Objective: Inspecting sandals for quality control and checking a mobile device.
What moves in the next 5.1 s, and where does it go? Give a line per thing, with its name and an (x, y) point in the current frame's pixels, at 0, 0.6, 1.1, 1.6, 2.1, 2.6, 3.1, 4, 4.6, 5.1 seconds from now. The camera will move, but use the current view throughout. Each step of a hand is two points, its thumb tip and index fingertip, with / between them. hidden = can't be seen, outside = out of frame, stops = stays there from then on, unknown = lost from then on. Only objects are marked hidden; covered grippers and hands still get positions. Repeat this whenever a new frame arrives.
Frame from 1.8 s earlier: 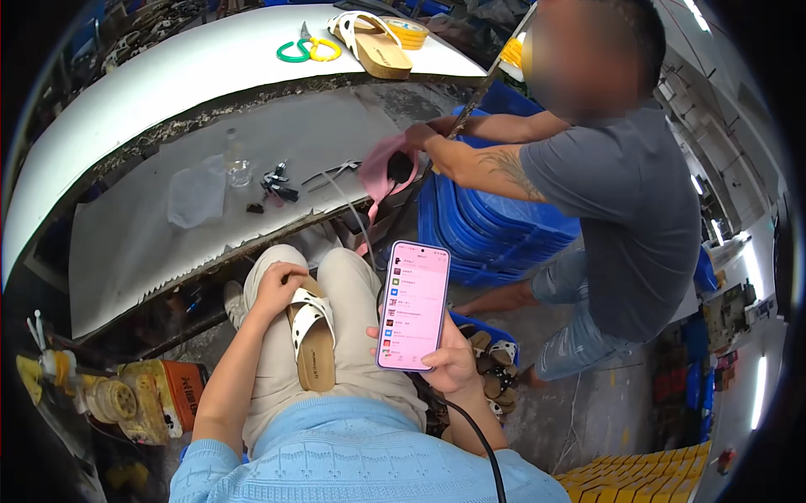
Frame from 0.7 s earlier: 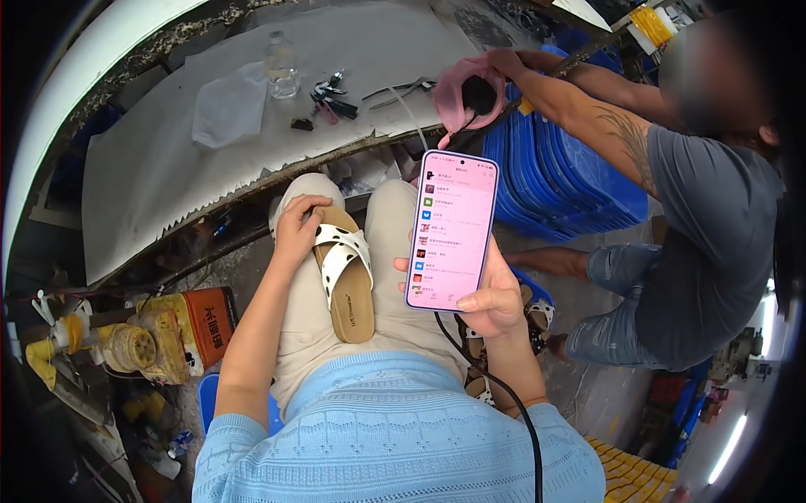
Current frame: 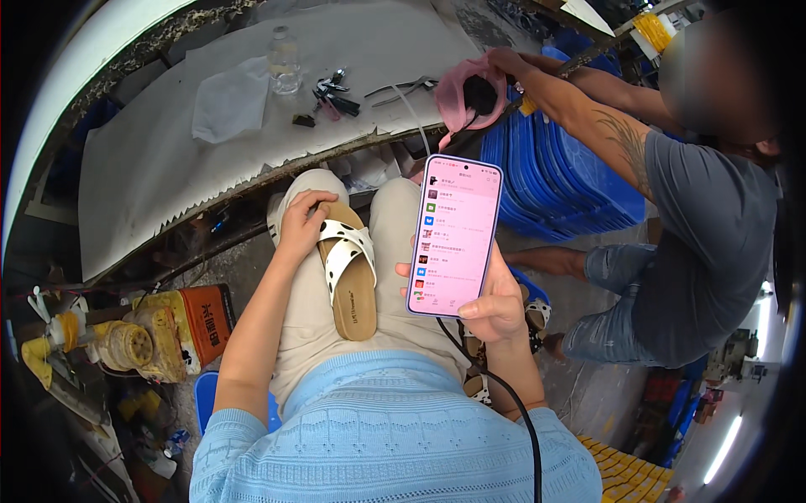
smartphone with pink screen: (455, 236) (443, 245) (434, 257) (443, 260) (440, 257) (442, 258) (442, 260) (446, 257) (446, 258) (443, 252)
white polka-dot sandal: (346, 270) (312, 277) stops
left hand: (326, 208)/(333, 198) (270, 225)/(271, 219) (366, 181)/(372, 169) (425, 269)/(397, 201) (443, 329)/(400, 232) (445, 330)/(401, 232) (414, 275)/(406, 231) (446, 323)/(400, 226) stops
right hand: (463, 314)/(454, 212) (458, 323)/(444, 217) (454, 337)/(431, 231) (468, 315)/(441, 235) (478, 294)/(446, 234) (491, 282)/(448, 236) (500, 276)/(446, 233) (505, 269)/(452, 230) unknown

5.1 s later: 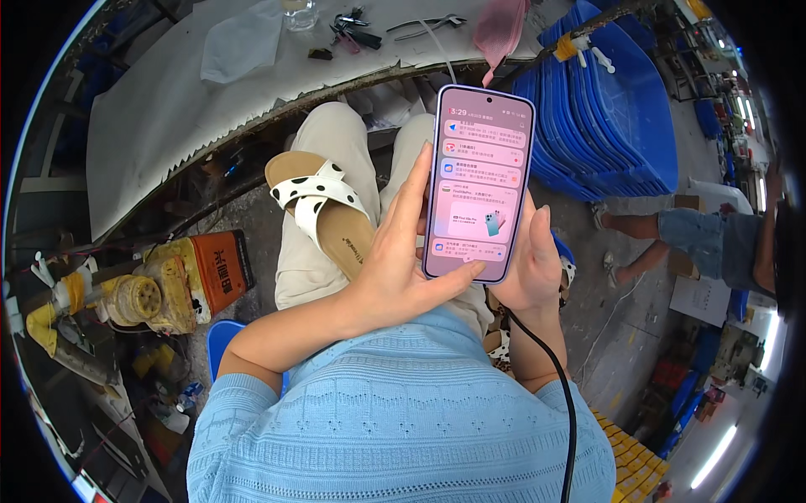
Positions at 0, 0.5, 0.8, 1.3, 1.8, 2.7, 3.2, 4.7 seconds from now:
smartphone with pink screen: (477, 184) (528, 186) (597, 196) (596, 217) (583, 218) stops
left hand: (475, 266)/(426, 147) (468, 227)/(446, 146) (579, 64)/(581, 23) (522, 69)/(511, 43) (403, 138)/(401, 127) (397, 148)/(397, 131) (398, 146)/(399, 129) (411, 130)/(404, 125)
right hand: (549, 200)/(487, 152) (560, 192)/(483, 164) (616, 214)/(559, 168) (624, 240)/(572, 190) (613, 236)/(556, 192) (605, 233)/(547, 186) (604, 234)/(548, 188) (614, 234)/(554, 186)

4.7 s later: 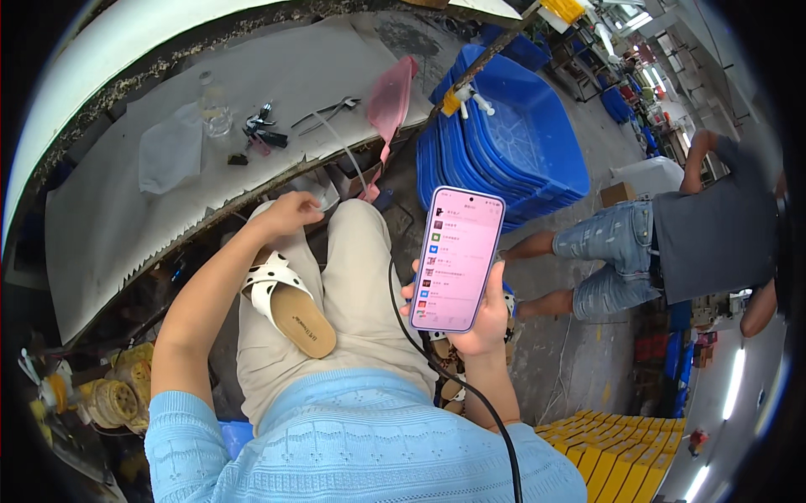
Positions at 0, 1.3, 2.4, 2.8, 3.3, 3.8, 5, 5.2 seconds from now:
smartphone with pink screen: (456, 259) (182, 184) stops
white polka-dot sandal: (287, 306) (287, 306) (297, 267) (292, 279) (300, 307) stops
white polka-dot sandal: outside outside outside outside outside outside (293, 238) (296, 247)
left hand: (322, 218)/(316, 214) (189, 202)/(175, 194) (239, 247)/(259, 221) (245, 258)/(227, 229) (207, 241)/(183, 200) (268, 273)/(255, 232) (189, 219)/(243, 180) (213, 223)/(243, 192)
right hand: (505, 261)/(440, 240) (329, 294)/(327, 274) (343, 302)/(335, 286) (343, 300)/(339, 283) (338, 226)/(333, 218) (436, 42)/(425, 42) (387, 300)/(396, 260) (395, 295)/(404, 260)

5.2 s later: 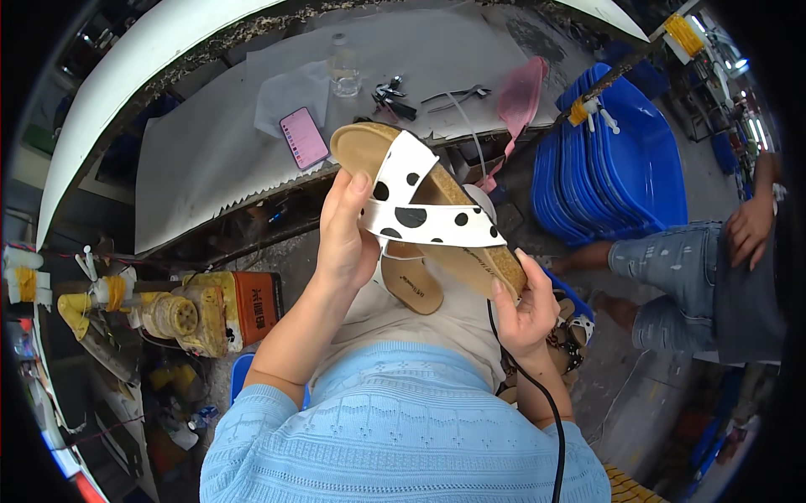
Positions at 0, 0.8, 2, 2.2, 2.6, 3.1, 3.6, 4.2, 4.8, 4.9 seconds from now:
white polka-dot sandal: (408, 277) (408, 277) (408, 277) (408, 277) (408, 277) (408, 277) (408, 277) (408, 277) (384, 260) (381, 261)
white polka-dot sandal: (426, 211) (431, 234) (443, 213) (442, 206) (458, 218) (452, 204) (447, 213) (588, 272) (533, 375) (509, 373)
left hand: (347, 168)/(378, 149) (414, 193)/(361, 164) (359, 163)/(380, 143) (362, 173)/(377, 147) (386, 204)/(391, 167) (439, 225)/(437, 194) (452, 220)/(453, 201) (334, 199)/(321, 178) (318, 214)/(321, 214) (313, 214)/(316, 213)
right hand: (501, 285)/(520, 253) (496, 294)/(492, 255) (502, 281)/(504, 235) (497, 277)/(506, 229) (500, 271)/(517, 232) (521, 252)/(487, 243) (514, 254)/(476, 256) (570, 316)/(562, 290) (509, 402)/(521, 390) (493, 403)/(501, 392)

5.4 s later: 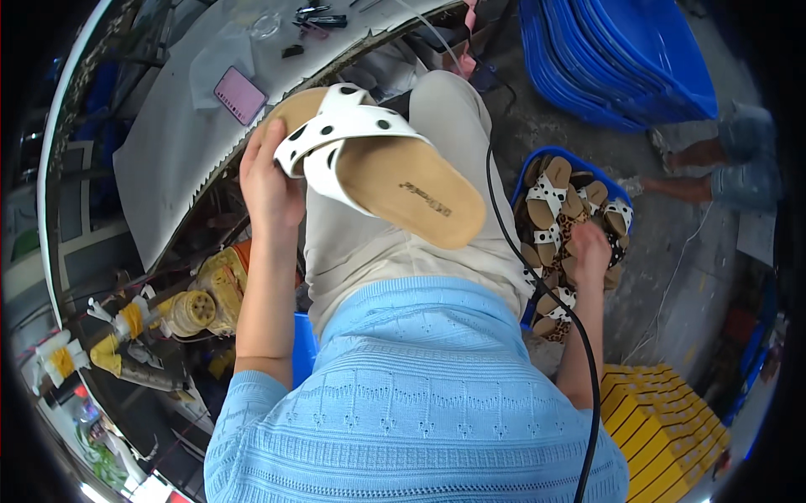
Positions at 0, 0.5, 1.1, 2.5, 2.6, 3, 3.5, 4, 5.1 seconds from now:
white polka-dot sandal: (371, 166) (361, 144) (362, 144) (382, 158) (375, 153) (232, 264) (217, 359) (215, 353) (258, 250)
left hand: (274, 124)/(288, 112) (326, 157)/(361, 126) (361, 151)/(363, 121) (312, 118)/(313, 107) (297, 120)/(315, 112) (214, 227)/(238, 213) (213, 383)/(210, 360) (211, 376)/(212, 358) (253, 195)/(228, 171)
right hand: (586, 232)/(585, 226) (463, 187)/(433, 185) (447, 207)/(417, 215) (487, 213)/(471, 159) (471, 212)/(455, 150) (307, 267)/(250, 242) (355, 208)/(335, 192) (336, 220)/(325, 204) (309, 242)/(301, 189)

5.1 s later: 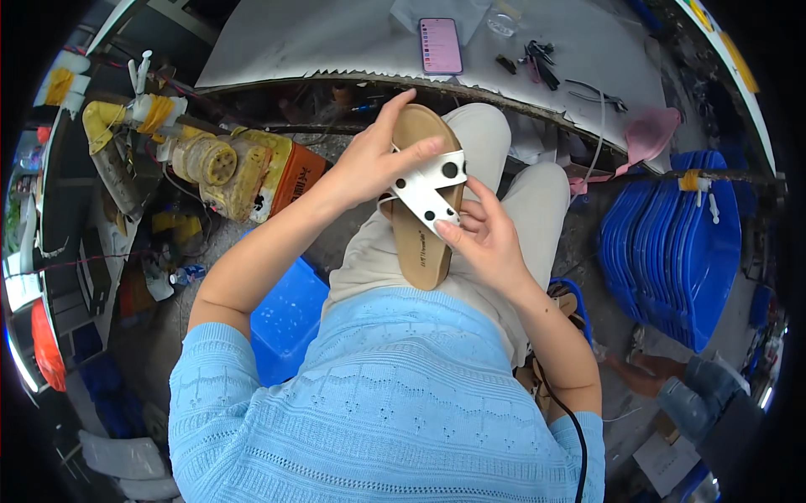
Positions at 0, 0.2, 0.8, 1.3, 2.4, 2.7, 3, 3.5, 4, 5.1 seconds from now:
white polka-dot sandal: (424, 195) (442, 194) (443, 196) (432, 215) (414, 164) (391, 135) (404, 135) (435, 142) (433, 149) (380, 142)
green air gun with hose: (540, 62) (540, 62) (540, 62) (540, 62) (536, 58) (533, 63) (590, 56) (555, 171) (534, 160) (567, 76)
left hand: (439, 145)/(413, 97) (406, 96)/(419, 96) (378, 110)/(477, 123) (368, 110)/(481, 136) (350, 84)/(447, 91) (322, 67)/(421, 55) (329, 66)/(426, 51) (361, 52)/(470, 60) (357, 58)/(466, 65) (320, 94)/(389, 91)
right hand: (443, 223)/(458, 174) (486, 193)/(486, 161) (468, 225)/(477, 172) (505, 184)/(510, 163) (529, 83)/(532, 85) (537, 76)/(543, 72) (575, 55)/(587, 63) (530, 195)/(565, 179) (511, 178)/(548, 172) (559, 88)/(568, 81)

